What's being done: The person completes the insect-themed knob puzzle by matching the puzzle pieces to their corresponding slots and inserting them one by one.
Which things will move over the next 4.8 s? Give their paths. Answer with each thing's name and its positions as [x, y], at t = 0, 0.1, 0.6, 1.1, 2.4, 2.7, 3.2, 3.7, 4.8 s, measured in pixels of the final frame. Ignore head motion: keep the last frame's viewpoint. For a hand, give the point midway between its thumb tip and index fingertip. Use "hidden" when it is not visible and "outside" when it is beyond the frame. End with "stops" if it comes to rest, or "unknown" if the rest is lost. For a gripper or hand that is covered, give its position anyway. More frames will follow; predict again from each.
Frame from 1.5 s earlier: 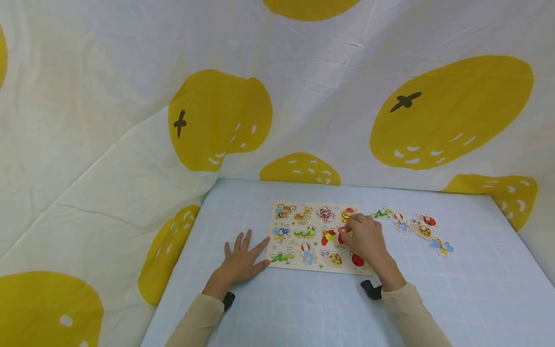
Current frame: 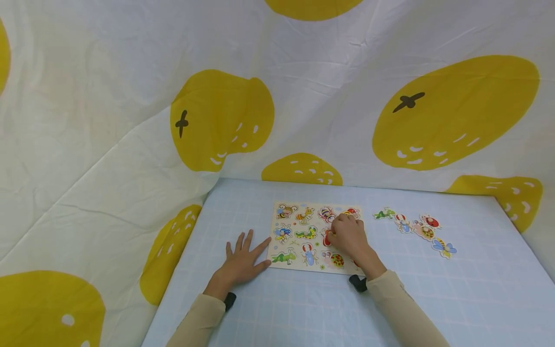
right hand: [332, 237] [332, 237] [331, 239] [330, 238] [344, 230] [351, 230] [366, 230] [382, 234] [428, 243]

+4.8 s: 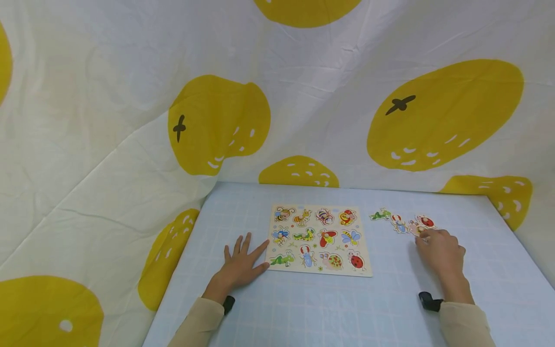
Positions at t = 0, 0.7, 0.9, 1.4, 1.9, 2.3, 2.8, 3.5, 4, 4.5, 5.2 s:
blue-winged dragonfly puzzle piece: [438, 246] [438, 246] [438, 246] [435, 245] [436, 245] [436, 245] [435, 242] [401, 235] [386, 236] [374, 238] [358, 238]
right hand: [424, 242] [447, 248] [447, 250] [448, 252] [449, 255] [449, 258] [449, 253] [410, 242] [394, 243] [383, 242] [365, 241]

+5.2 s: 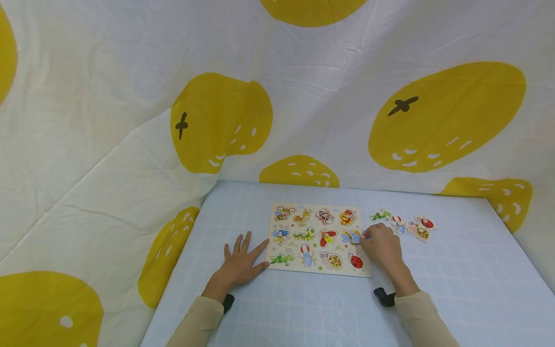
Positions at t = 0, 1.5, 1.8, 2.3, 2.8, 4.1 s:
right hand: [365, 241] [353, 241] [353, 240] [353, 241] [353, 242] [377, 218]

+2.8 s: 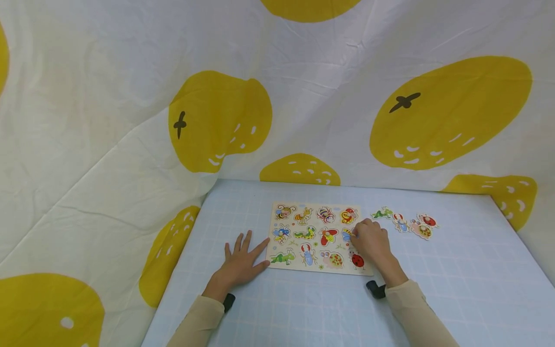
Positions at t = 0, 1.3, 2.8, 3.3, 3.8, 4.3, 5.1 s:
green grasshopper puzzle piece: [382, 213] [382, 213] [381, 213] [378, 212] [371, 214] [360, 220] [330, 235]
right hand: [354, 241] [378, 216] [384, 213] [383, 215] [377, 218] [364, 223] [335, 238]

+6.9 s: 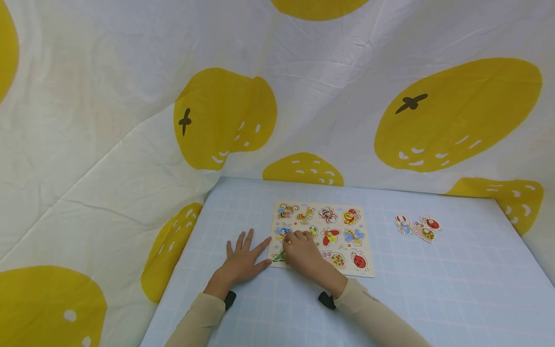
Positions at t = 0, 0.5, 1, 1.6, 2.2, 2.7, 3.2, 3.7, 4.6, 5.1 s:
right hand: [284, 253] [282, 254] [281, 254] [282, 254] [293, 251] [308, 243] [328, 237] [349, 229] [383, 225] [396, 223]

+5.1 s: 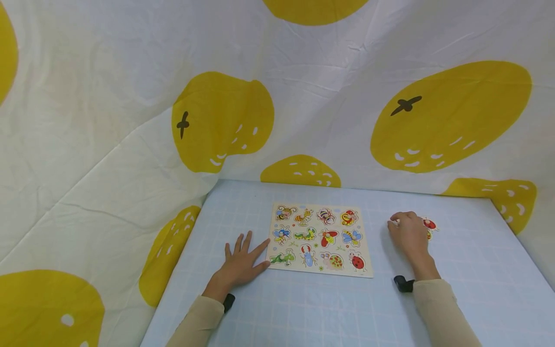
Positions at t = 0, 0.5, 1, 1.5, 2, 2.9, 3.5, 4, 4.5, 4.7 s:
blue stag beetle puzzle piece: [397, 222] [397, 222] [399, 224] [400, 223] [399, 224] [381, 228] [359, 234] [346, 238] [334, 242] [328, 243]
right hand: [393, 224] [402, 223] [408, 227] [407, 229] [406, 229] [386, 233] [364, 239] [350, 243] [336, 248] [331, 250]

